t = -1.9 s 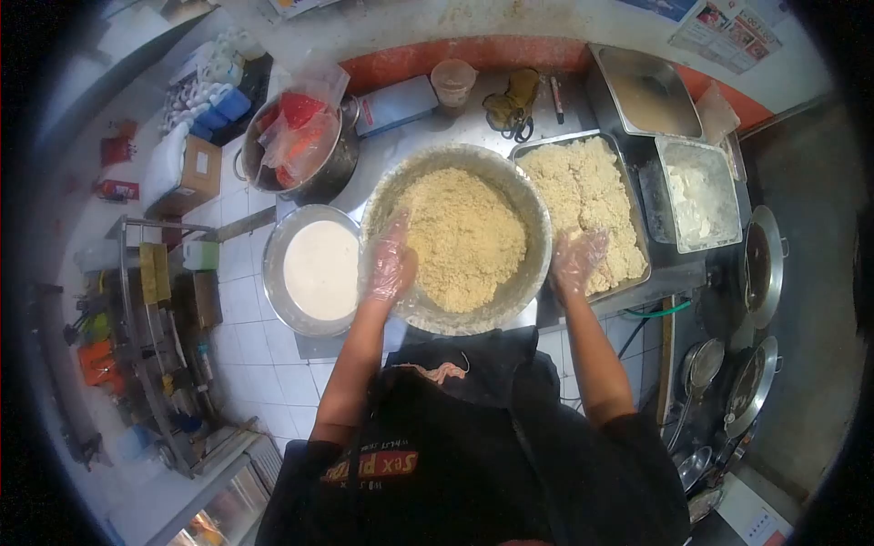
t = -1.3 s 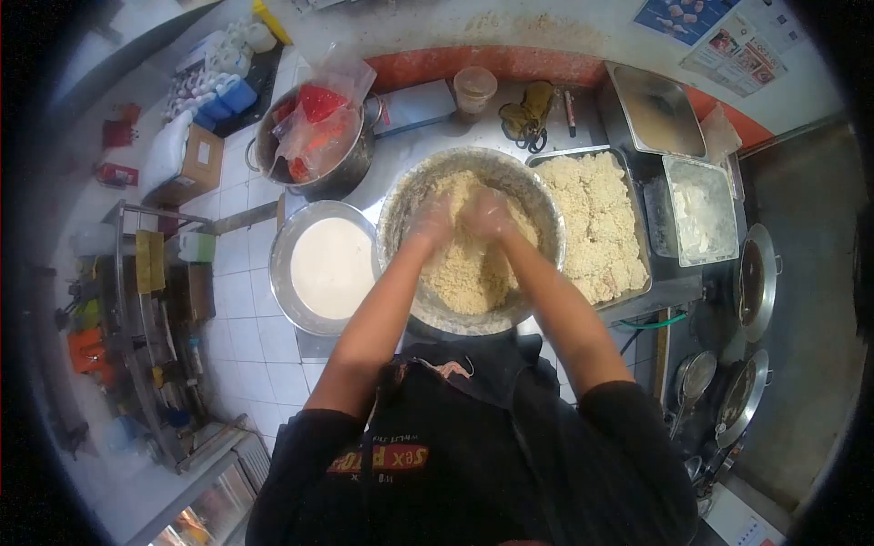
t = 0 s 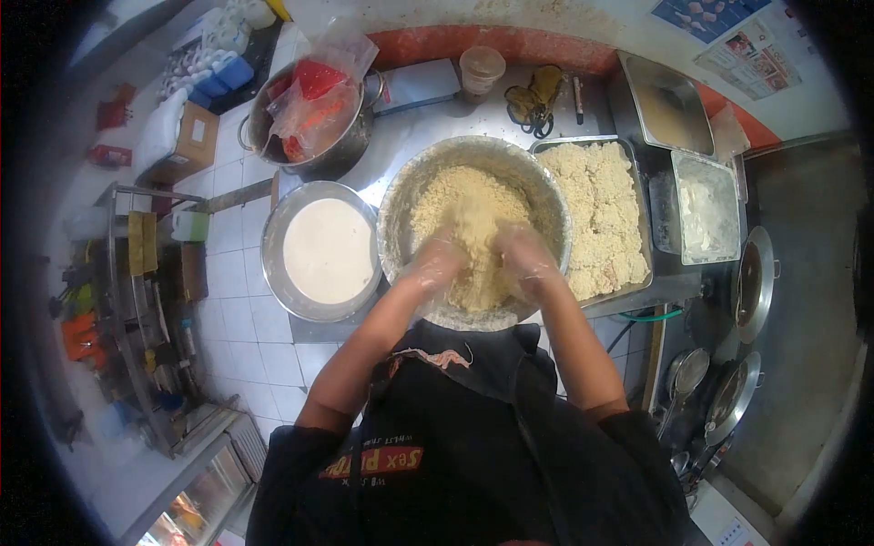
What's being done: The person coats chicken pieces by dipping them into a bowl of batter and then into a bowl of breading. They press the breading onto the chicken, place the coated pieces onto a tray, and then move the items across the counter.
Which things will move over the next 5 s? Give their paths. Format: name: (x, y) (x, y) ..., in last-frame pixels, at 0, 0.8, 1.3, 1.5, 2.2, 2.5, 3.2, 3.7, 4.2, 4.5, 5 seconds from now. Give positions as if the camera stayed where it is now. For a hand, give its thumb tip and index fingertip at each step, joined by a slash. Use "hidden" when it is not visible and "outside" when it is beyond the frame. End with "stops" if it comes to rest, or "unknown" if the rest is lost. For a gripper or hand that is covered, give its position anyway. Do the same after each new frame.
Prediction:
chicken fillet piece: hidden hidden hidden hidden hidden hidden (322, 104) (399, 212) (348, 262) (317, 252) (314, 276)
left hand: (462, 255)/(465, 239) (435, 239)/(423, 208) (431, 241)/(425, 187) (382, 179)/(372, 132) (344, 91)/(334, 98) (341, 100)/(333, 97) (319, 98)/(324, 90) (382, 214)/(372, 187) (333, 273)/(324, 252) (265, 286)/(257, 276) (243, 337)/(240, 331)
right hand: (493, 241)/(482, 241) (453, 247)/(449, 212) (492, 263)/(490, 238) (504, 242)/(502, 220) (514, 257)/(509, 241) (515, 255)/(510, 239) (610, 215)/(608, 189) (431, 222)/(421, 201) (378, 249)/(381, 240) (308, 246)/(321, 236) (314, 265)/(329, 254)

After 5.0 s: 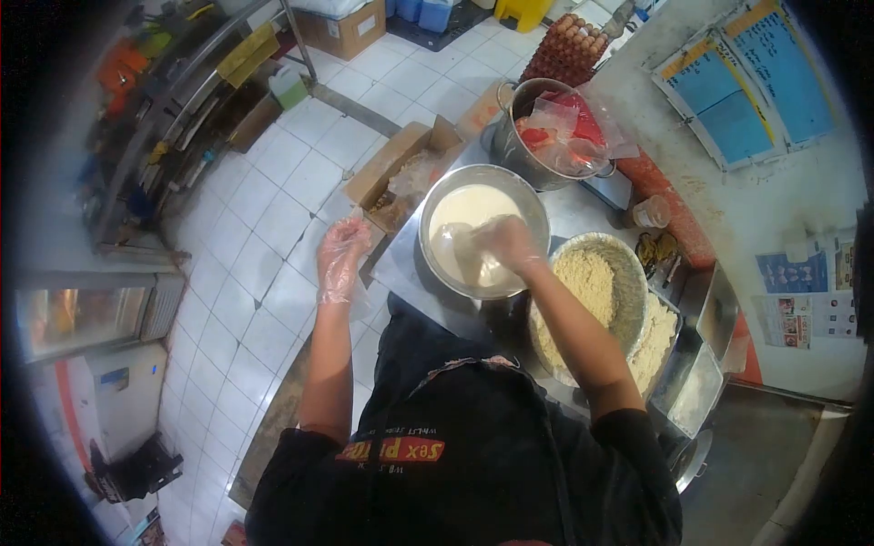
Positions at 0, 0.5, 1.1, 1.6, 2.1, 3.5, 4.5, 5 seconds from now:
chicken fillet piece: (464, 243) (501, 254) (514, 199) (488, 225) (497, 213) (590, 299) hidden hidden
left hand: (364, 232)/(358, 223) (362, 228)/(356, 218) (369, 229)/(362, 219) (372, 231)/(366, 221) (391, 228)/(384, 222) (557, 303)/(557, 292) (562, 325)/(556, 321) (581, 324)/(588, 304)
right hand: (478, 237)/(491, 239) (501, 226)/(507, 222) (545, 195)/(552, 193) (494, 217)/(502, 217) (509, 207)/(512, 209) (617, 307)/(620, 312) (570, 326)/(567, 325) (577, 296)/(592, 280)

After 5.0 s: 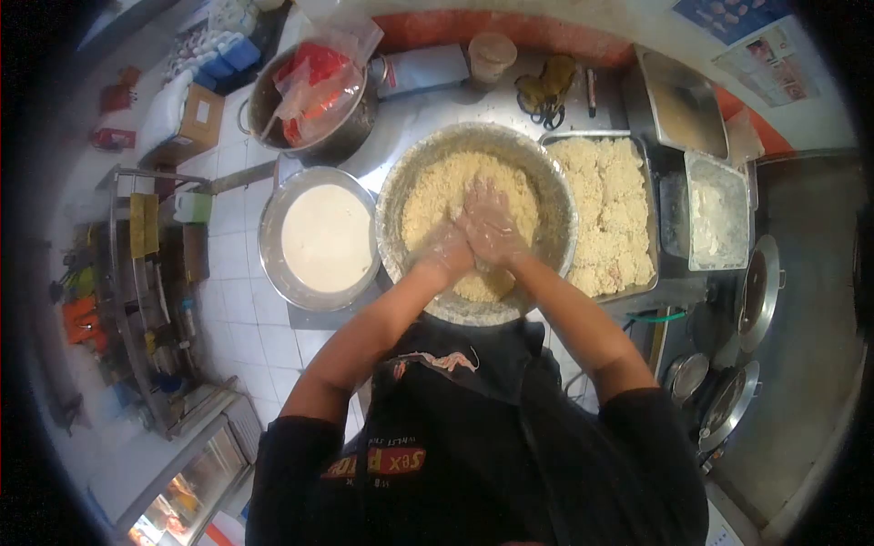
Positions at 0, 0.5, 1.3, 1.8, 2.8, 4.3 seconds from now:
left hand: (472, 250)/(473, 219) (469, 245)/(469, 231) (467, 248)/(464, 224) (458, 256)/(459, 234) (433, 253)/(427, 223) (465, 248)/(469, 219)
right hand: (456, 219)/(471, 184) (474, 231)/(478, 203) (477, 233)/(476, 218) (479, 232)/(489, 227) (472, 228)/(494, 213) (471, 230)/(480, 210)

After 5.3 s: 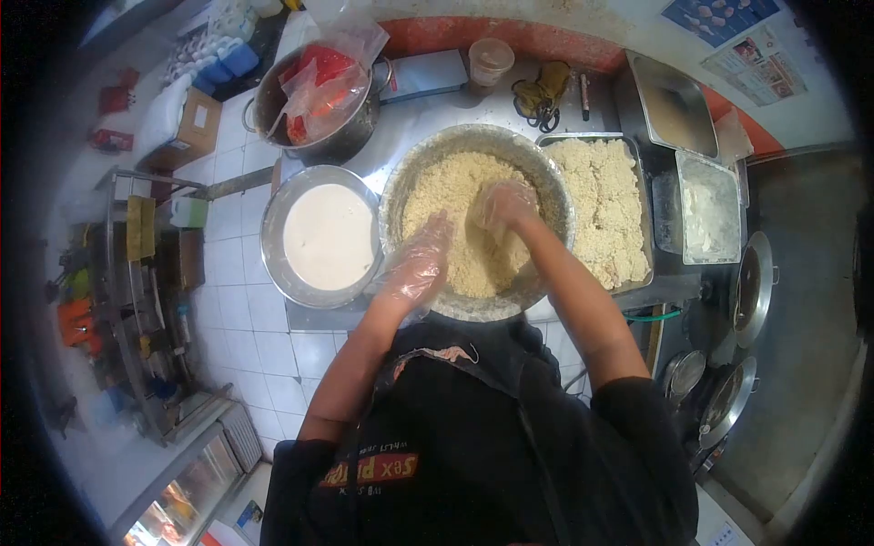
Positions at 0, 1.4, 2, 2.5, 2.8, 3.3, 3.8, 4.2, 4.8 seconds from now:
chicken fillet piece: (485, 212) (680, 252) (658, 268) (612, 286) (616, 284) (616, 284) (616, 284) (616, 284) hidden
clear plastic bag with orange stripe: (325, 101) (325, 101) (325, 101) (310, 100) (303, 99) (292, 99) (304, 102) (317, 115) (242, 194)
left hand: (437, 257)/(448, 222) (430, 259)/(458, 225) (449, 248)/(462, 219) (361, 102)/(367, 81) (339, 114)/(336, 104) (349, 109)/(348, 105) (328, 119)/(329, 115) (297, 111)/(302, 106) (214, 220)/(229, 188)
right hand: (487, 216)/(485, 200) (647, 237)/(656, 215) (643, 237)/(646, 235) (631, 239)/(650, 233) (633, 272)/(646, 266) (625, 294)/(633, 285) (613, 288)/(622, 276) (576, 210)/(583, 188) (258, 177)/(256, 170)

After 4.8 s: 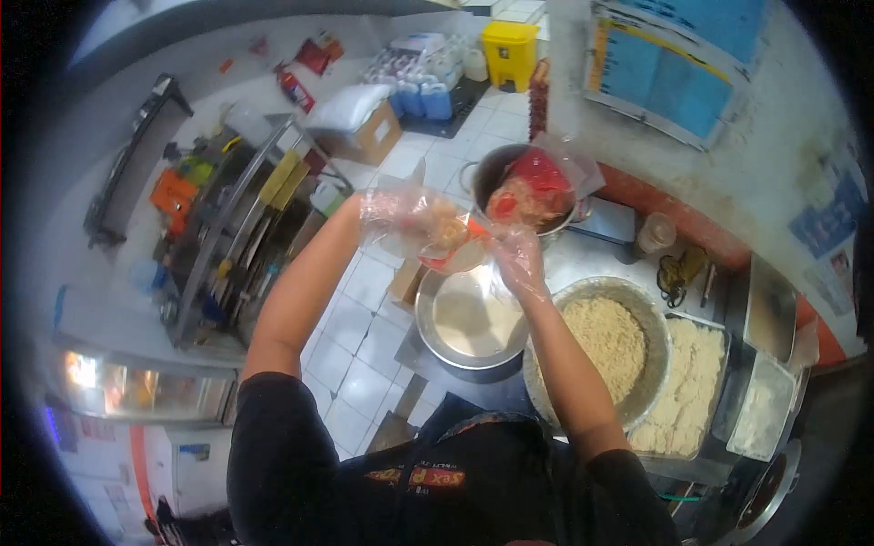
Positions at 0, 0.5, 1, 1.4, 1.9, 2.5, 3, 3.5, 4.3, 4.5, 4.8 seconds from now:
clear plastic bag with orange stripe: (451, 238) (385, 261) (401, 262) (417, 237) (401, 261) (427, 259) (427, 259) (427, 259) hidden hidden hidden
chicken fillet piece: (440, 218) (355, 258) (378, 252) (317, 281) (365, 289) (442, 306) (449, 308) (452, 332) (458, 338) (452, 320) (463, 307)
small raw chicken piece: hidden hidden hidden (336, 297) (382, 307) (474, 317) (483, 323) (482, 344) (488, 338) stops
left hand: (445, 247)/(462, 231) (341, 253)/(356, 244) (375, 256)/(380, 248) (318, 276)/(320, 271) (360, 290)/(365, 286) (443, 310)/(446, 304) (456, 321)/(455, 310) (453, 333)/(448, 322) (457, 331)/(455, 328) (454, 322)/(451, 316) (462, 304)/(462, 299)
right hand: (485, 238)/(484, 231) (390, 244)/(392, 246) (383, 240)/(381, 246) (423, 236)/(423, 239) (370, 257)/(376, 256) (463, 319)/(467, 311) (471, 322)/(483, 315) (478, 331)/(481, 319) (521, 338)/(517, 320) (525, 340)/(521, 322) (537, 340)/(535, 323)

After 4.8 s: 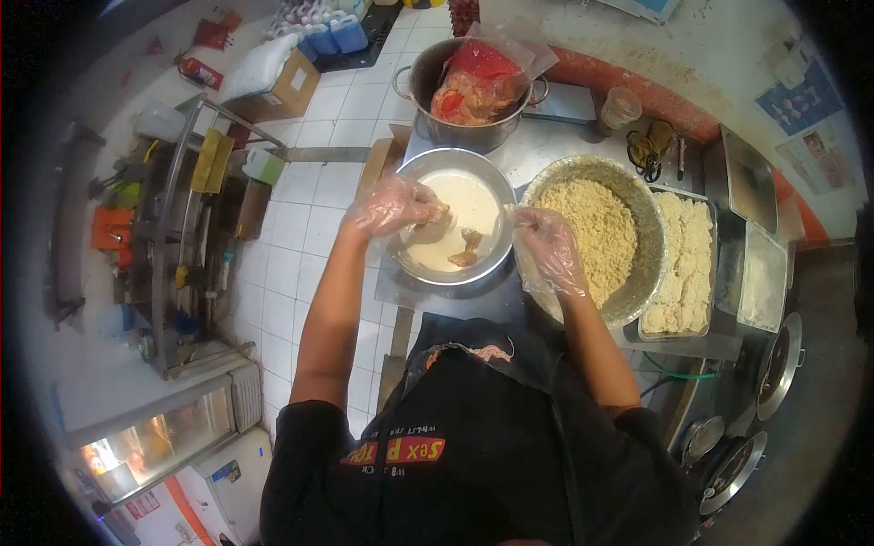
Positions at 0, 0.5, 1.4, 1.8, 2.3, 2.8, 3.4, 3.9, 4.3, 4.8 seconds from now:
chicken fillet piece: (434, 218) (426, 205) (426, 204) (456, 193) (596, 225) (567, 228) hidden hidden hidden hidden
left hand: (433, 214)/(431, 209) (431, 190)/(418, 186) (431, 200)/(419, 200) (453, 190)/(449, 181) (587, 207)/(577, 211) (562, 270)/(555, 266) (567, 271)/(566, 271) (564, 246)/(576, 221) (560, 258)/(569, 235) (560, 257)/(565, 233)
right hand: (526, 234)/(519, 216) (547, 240)/(543, 222) (570, 253)/(568, 234) (610, 260)/(608, 244) (653, 283)/(654, 270) (588, 265)/(591, 271) (580, 263)/(579, 269) (584, 255)/(591, 223) (565, 267)/(578, 229) (566, 270)/(578, 234)

